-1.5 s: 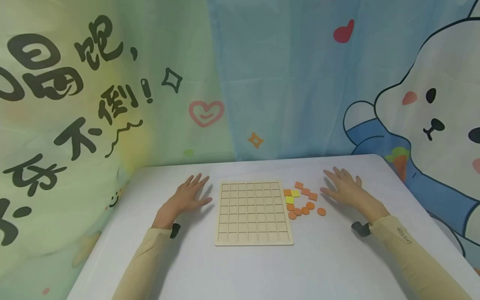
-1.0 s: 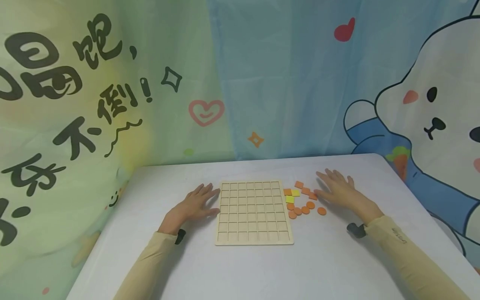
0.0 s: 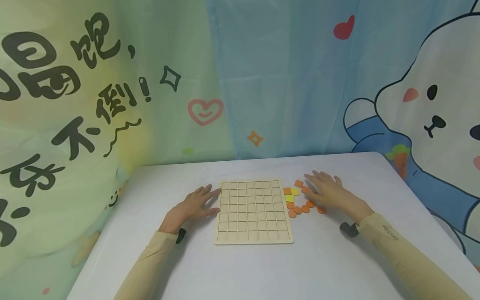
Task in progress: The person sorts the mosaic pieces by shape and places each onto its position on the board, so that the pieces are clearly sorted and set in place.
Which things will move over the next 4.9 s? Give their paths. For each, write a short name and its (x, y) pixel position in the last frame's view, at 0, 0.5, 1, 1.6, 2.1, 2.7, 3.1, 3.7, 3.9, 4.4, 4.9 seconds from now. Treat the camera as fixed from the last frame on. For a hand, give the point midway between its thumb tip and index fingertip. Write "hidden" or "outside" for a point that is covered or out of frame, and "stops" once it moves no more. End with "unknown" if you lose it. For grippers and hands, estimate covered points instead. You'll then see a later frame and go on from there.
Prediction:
yellow square tile: (295, 191) (295, 191) (295, 191) (295, 190) (288, 192) (280, 195) stops
right hand: (309, 184) (299, 189) (299, 193) (299, 192) (293, 193) (284, 196) stops

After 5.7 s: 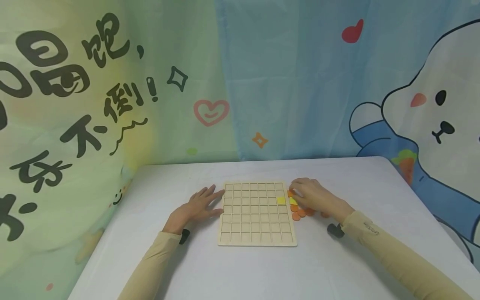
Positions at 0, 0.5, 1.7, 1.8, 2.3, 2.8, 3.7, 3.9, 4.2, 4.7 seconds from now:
orange square tile: (291, 194) (291, 194) (293, 193) (292, 193) (291, 193) (289, 193) (283, 196) (281, 197) (277, 198) (274, 200)
right hand: (295, 192) (296, 193) (297, 193) (297, 193) (296, 193) (294, 193) (288, 196) (286, 196) (282, 199) (280, 200)

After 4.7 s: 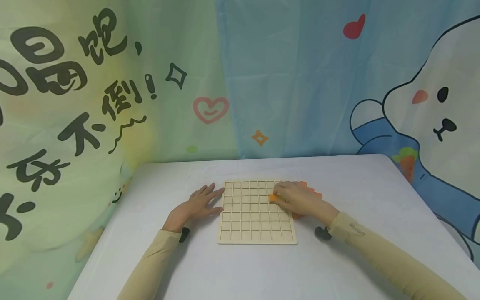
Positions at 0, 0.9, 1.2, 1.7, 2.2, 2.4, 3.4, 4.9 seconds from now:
right hand: (280, 199) (280, 198) (281, 198) (282, 197) (287, 194) (291, 189) (306, 183) (304, 185)

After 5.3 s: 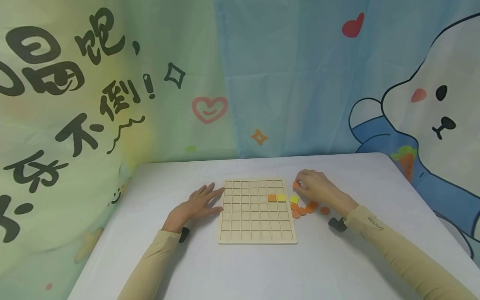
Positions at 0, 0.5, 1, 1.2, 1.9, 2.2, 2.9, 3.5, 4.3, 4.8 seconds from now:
coral square tile: (297, 185) (291, 190) (286, 193) (284, 194) (277, 195) (273, 195) (268, 196) (265, 198) stops
right hand: (300, 185) (293, 190) (288, 194) (287, 194) (282, 196) (279, 196) (272, 197) stops

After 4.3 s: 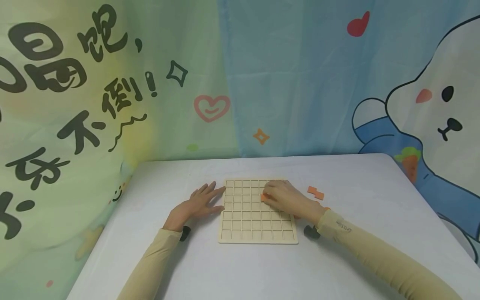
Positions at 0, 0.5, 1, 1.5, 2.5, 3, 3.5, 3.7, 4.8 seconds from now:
right hand: (269, 199) (272, 198) (271, 198) (271, 198) (279, 193) (290, 191) (302, 189) (306, 188) (315, 190)

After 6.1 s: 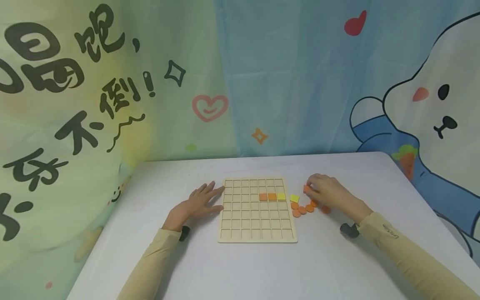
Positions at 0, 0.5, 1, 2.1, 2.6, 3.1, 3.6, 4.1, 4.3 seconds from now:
coral square tile: (307, 189) (305, 190) (299, 191) (284, 193) (279, 194) (273, 195) (264, 195) (259, 197) (257, 197)
right hand: (311, 188) (308, 189) (302, 190) (288, 193) (283, 195) (277, 195) (270, 195) (264, 196) (262, 197)

